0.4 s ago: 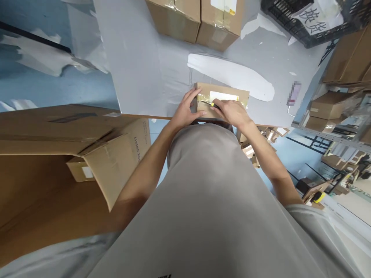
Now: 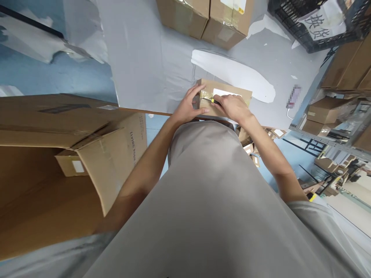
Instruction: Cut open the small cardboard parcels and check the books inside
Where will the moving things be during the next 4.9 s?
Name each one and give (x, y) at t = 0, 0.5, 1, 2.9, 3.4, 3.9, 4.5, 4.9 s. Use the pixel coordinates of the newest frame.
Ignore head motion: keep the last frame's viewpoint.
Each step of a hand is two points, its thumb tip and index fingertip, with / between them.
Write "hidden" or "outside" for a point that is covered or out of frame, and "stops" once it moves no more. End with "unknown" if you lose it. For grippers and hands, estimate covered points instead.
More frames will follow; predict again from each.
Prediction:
small cardboard parcel: (224, 100) (224, 100) (225, 101) (212, 101) (208, 99) (229, 96) (228, 99) (229, 100)
black and yellow utility knife: (216, 102) (210, 97) (243, 106) (237, 109) (243, 104) (242, 106) stops
left hand: (209, 113)/(206, 85) (209, 113)/(205, 85) (209, 112)/(205, 86) (214, 104)/(186, 80) (201, 95)/(185, 80) (211, 99)/(205, 92) (213, 102)/(211, 78) (215, 102)/(214, 82)
right hand: (212, 103)/(215, 102) (207, 98)/(209, 98) (239, 106)/(241, 109) (238, 108)/(232, 108) (244, 100)/(234, 104) unknown

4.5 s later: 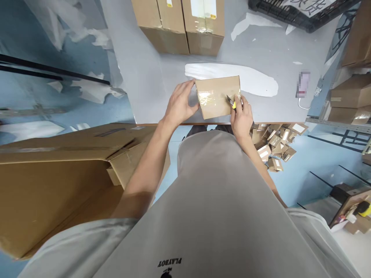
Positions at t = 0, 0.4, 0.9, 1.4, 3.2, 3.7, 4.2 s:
black and yellow utility knife: (233, 104) (236, 104) (242, 110) (209, 113) (209, 123) (245, 115) (245, 119)
left hand: (203, 103)/(198, 82) (205, 103)/(201, 84) (194, 95)/(195, 87) (199, 95)/(197, 92) (199, 92)/(199, 91) (198, 88)/(197, 88) (239, 109)/(235, 111)
right hand: (232, 108)/(233, 94) (233, 109)/(235, 95) (236, 110)/(236, 97) (209, 117)/(209, 107) (210, 132)/(209, 125) (240, 109)/(239, 116) (241, 118)/(240, 116)

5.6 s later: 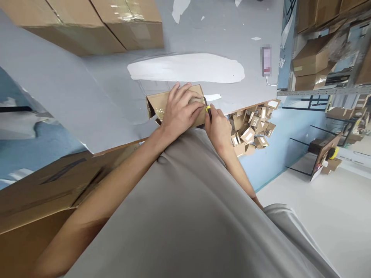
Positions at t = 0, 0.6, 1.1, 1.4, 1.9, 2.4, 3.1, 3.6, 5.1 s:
small cardboard parcel: (176, 107) (178, 106) (181, 108) (180, 107) (181, 109) (182, 109) (181, 108) (184, 110) (173, 108)
black and yellow utility knife: (209, 110) (209, 105) (210, 111) (209, 109) (210, 108) (212, 117) (211, 113) (214, 106) (233, 93)
left hand: (200, 108)/(204, 108) (203, 108)/(207, 106) (205, 109)/(207, 108) (206, 111)/(206, 109) (205, 124)/(208, 112) (205, 124)/(208, 111) (205, 123)/(208, 111) (206, 126)/(209, 112) (160, 106)/(120, 92)
right hand: (209, 115)/(209, 105) (210, 112)/(211, 104) (214, 117)/(213, 113) (209, 115)/(210, 107) (212, 115)/(212, 107) (215, 123)/(214, 119) (211, 119)/(211, 107) (214, 113)/(216, 104) (213, 94)/(210, 93)

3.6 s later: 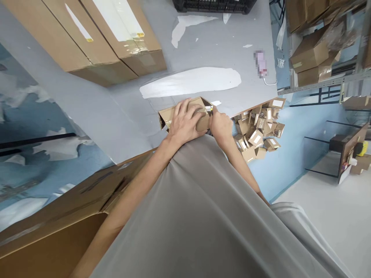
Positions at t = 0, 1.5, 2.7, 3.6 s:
small cardboard parcel: (184, 117) (176, 116) (195, 104) (193, 99)
black and yellow utility knife: (211, 110) (231, 98) stops
left hand: (206, 129)/(207, 116) (163, 115)/(131, 108) unknown
right hand: (212, 115)/(213, 108) (212, 100)/(210, 99) (216, 91)/(213, 88) (200, 93)/(201, 66)

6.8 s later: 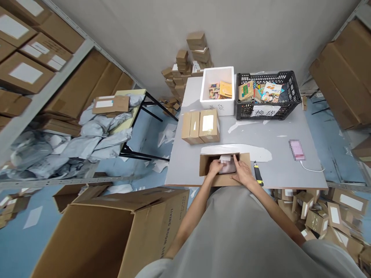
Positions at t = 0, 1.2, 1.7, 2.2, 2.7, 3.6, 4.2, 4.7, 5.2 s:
small cardboard parcel: (225, 168) (211, 175) stops
white foam wrapping sheet: (227, 164) (228, 153) (229, 154) (227, 155) (222, 153) (229, 153) (219, 152) (230, 152) (226, 156)
small pink book: hidden (230, 156) (230, 157) (231, 158) (239, 158) (232, 160) (224, 158) (233, 162) (234, 163)
left hand: (227, 165)/(224, 165) (206, 165)/(192, 157) (222, 165)/(221, 162) (221, 166)/(221, 167) (234, 173)/(234, 165) (226, 166)/(222, 159) (223, 167)/(222, 165) (226, 169)/(220, 160) (217, 169)/(217, 168)
right hand: (232, 177)/(233, 155) (240, 158)/(239, 153) (236, 159)/(236, 155) (235, 158)/(236, 156) (235, 159)/(236, 156) (234, 165)/(233, 160) (229, 166)/(230, 157) (237, 163)/(235, 161) (240, 160)/(237, 159)

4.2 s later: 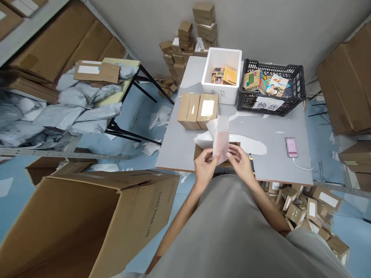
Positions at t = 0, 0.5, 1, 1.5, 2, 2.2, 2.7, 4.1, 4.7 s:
white foam wrapping sheet: (219, 137) (230, 139) (225, 142) (225, 146) (225, 145) (240, 137) (215, 152) hidden hidden
small pink book: (221, 145) (231, 150) (232, 151) (227, 155) (226, 155) (216, 155) (189, 154) (221, 134) (214, 134)
left hand: (220, 153)/(219, 152) (222, 156)/(217, 147) (214, 155)/(213, 154) (221, 155)/(220, 152) (221, 158)/(220, 159) (210, 157)/(209, 160) (184, 157)/(183, 163) (214, 148)/(215, 145) (211, 149)/(210, 147)
right hand: (227, 153)/(228, 145) (235, 151)/(232, 150) (239, 149)/(235, 148) (233, 152)/(231, 149) (230, 152)/(230, 148) (237, 145)/(238, 142) (224, 150)/(220, 152) (231, 144)/(228, 139) (230, 147)/(229, 139)

